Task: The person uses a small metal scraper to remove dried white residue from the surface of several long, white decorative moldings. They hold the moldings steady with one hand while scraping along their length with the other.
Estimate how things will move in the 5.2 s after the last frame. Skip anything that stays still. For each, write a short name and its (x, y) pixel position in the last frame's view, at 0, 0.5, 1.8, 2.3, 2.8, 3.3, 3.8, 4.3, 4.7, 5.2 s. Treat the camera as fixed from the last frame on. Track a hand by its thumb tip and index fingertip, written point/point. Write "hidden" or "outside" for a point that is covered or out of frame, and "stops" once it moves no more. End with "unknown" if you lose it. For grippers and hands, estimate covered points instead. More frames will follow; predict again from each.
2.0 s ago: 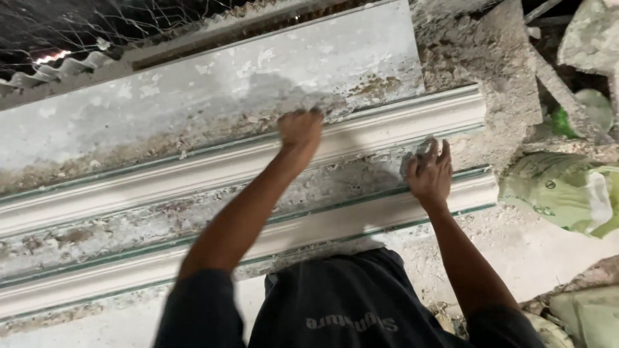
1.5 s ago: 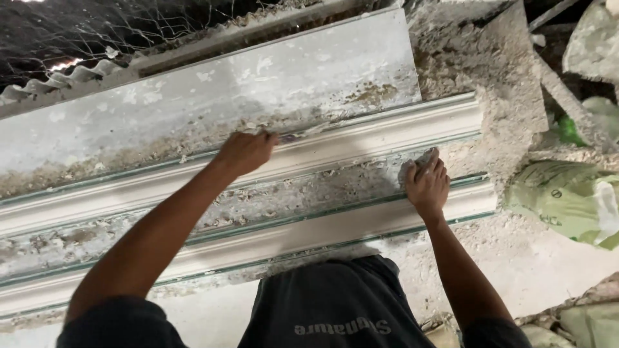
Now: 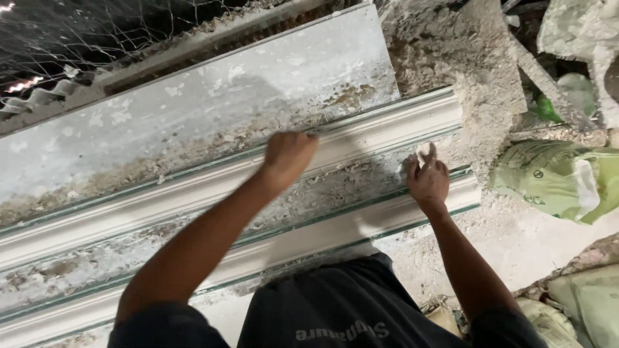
small metal scraper: (315, 135) (299, 132) (305, 124) (363, 111) (350, 120) (355, 116) (306, 134) (328, 128) (436, 92) (326, 117)
left hand: (299, 141)/(306, 133) (293, 136)/(294, 132) (302, 131)/(298, 127) (360, 119)/(360, 116) (337, 130)/(340, 124) (349, 122)/(347, 119) (290, 143)/(299, 132) (309, 137)/(318, 126) (422, 102)/(420, 107) (319, 126)/(318, 119)
right hand: (413, 158)/(434, 142) (407, 155)/(434, 136) (409, 157)/(435, 139) (405, 159)/(434, 141) (408, 158)/(437, 140) (407, 156)/(434, 140) (405, 155)/(431, 139) (406, 157)/(432, 143) (398, 157)/(424, 141) (404, 153)/(430, 139)

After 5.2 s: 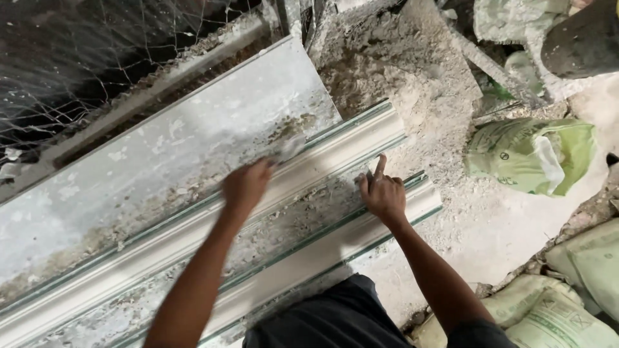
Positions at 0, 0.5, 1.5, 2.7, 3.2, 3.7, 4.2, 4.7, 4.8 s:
small metal scraper: (278, 159) (311, 144) (319, 90) (307, 88) (305, 60) (251, 284) outside outside outside
left hand: (272, 169)/(270, 162) (305, 157)/(306, 150) (314, 93)/(318, 86) (289, 98)/(290, 103) (290, 73)/(289, 78) (258, 292)/(241, 279) outside outside outside
right hand: (364, 176)/(387, 155) (360, 179)/(384, 159) (360, 178)/(385, 159) (361, 180)/(384, 159) (359, 180)/(382, 160) (350, 164)/(367, 152) (231, 287)/(232, 280) outside outside

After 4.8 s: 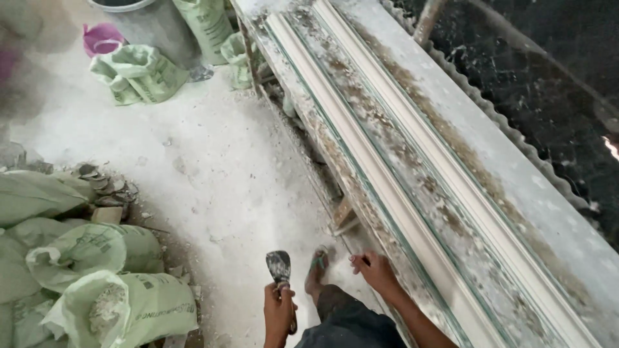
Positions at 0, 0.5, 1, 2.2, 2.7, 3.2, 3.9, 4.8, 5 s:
small metal scraper: (281, 278) (238, 197) (288, 188) (309, 102) (306, 35) (304, 28) (300, 18) (309, 2) outside
left hand: (287, 288)/(284, 286) (244, 198)/(241, 202) (289, 184)/(290, 190) (291, 78)/(296, 82) (294, 26)/(302, 16) (293, 27)/(296, 27) (286, 21)/(293, 18) (292, 3)/(298, 9) outside
right hand: (355, 259)/(355, 263) (304, 211)/(313, 219) (303, 199)/(302, 195) (304, 115)/(315, 110) (302, 37)/(311, 36) (300, 31)/(306, 32) (296, 21)/(302, 20) (298, 60)/(315, 46) (353, 133)/(367, 133)

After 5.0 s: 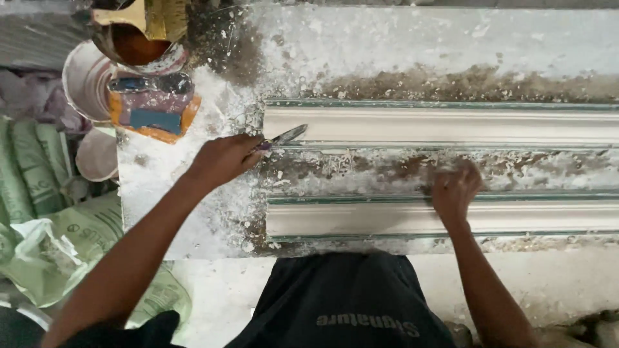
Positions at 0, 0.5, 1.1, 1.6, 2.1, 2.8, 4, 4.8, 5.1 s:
small metal scraper: (274, 142) (307, 135) (296, 125) (300, 124) (304, 124) (298, 127) (335, 132) (298, 144) (336, 143)
left hand: (259, 156)/(260, 141) (293, 140)/(298, 132) (284, 129)/(286, 122) (327, 127)/(324, 130) (297, 128)/(298, 119) (291, 133)/(292, 121) (331, 137)/(330, 128) (264, 148)/(291, 140) (342, 168)/(343, 168)
right hand: (440, 172)/(454, 159) (449, 165)/(467, 149) (451, 163)/(473, 147) (448, 163)/(470, 146) (449, 165)/(464, 146) (451, 166)/(470, 145) (445, 167)/(463, 147) stops

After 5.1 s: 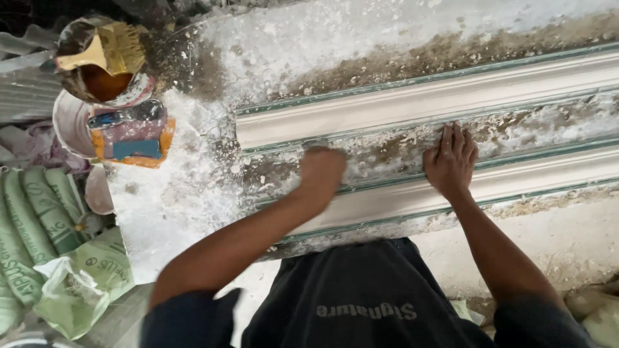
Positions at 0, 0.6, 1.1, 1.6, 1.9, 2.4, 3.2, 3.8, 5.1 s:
small metal scraper: (317, 146) (291, 144) (314, 127) (344, 126) (305, 133) (312, 133) (322, 143) (374, 136) (414, 110)
left hand: (328, 169)/(330, 168) (276, 153)/(283, 141) (303, 133)/(304, 132) (331, 134)/(336, 127) (291, 139)/(298, 133) (305, 140)/(306, 136) (304, 152)/(317, 145) (352, 146)/(353, 142) (414, 117)/(400, 116)
right hand: (433, 148)/(448, 124) (432, 147)/(447, 123) (433, 147)/(446, 121) (429, 148)/(444, 123) (430, 148)/(442, 123) (426, 152)/(440, 129) (424, 151)/(439, 128) (420, 150)/(440, 128) (481, 147)/(486, 130)

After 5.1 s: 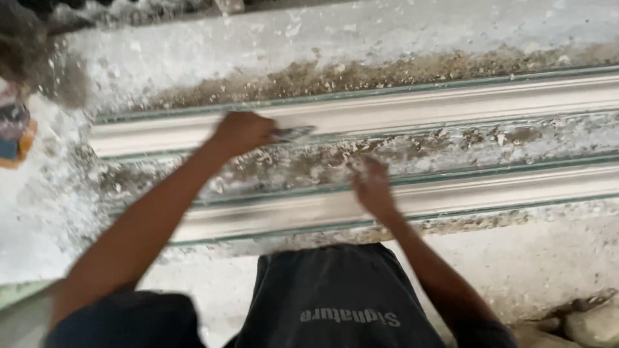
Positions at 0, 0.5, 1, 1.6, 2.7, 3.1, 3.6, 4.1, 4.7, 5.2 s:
small metal scraper: (282, 133) (378, 130) (280, 153) (414, 133) (354, 132) (410, 126) (415, 130) (403, 137) (462, 124) (528, 114)
left hand: (279, 140)/(272, 137) (371, 136)/(363, 135) (243, 162)/(274, 150) (411, 138)/(395, 143) (341, 139)/(347, 128) (400, 132)/(410, 126) (398, 135)/(401, 133) (375, 143)/(400, 133) (454, 138)/(452, 133) (516, 121)/(518, 114)
right hand: (355, 174)/(359, 157) (433, 160)/(446, 140) (431, 160)/(444, 138) (436, 161)/(448, 141) (438, 161)/(455, 139) (440, 160)/(458, 138) (436, 159)/(451, 141) (430, 157)/(450, 140) (554, 145)/(564, 130) (557, 146)/(573, 126)

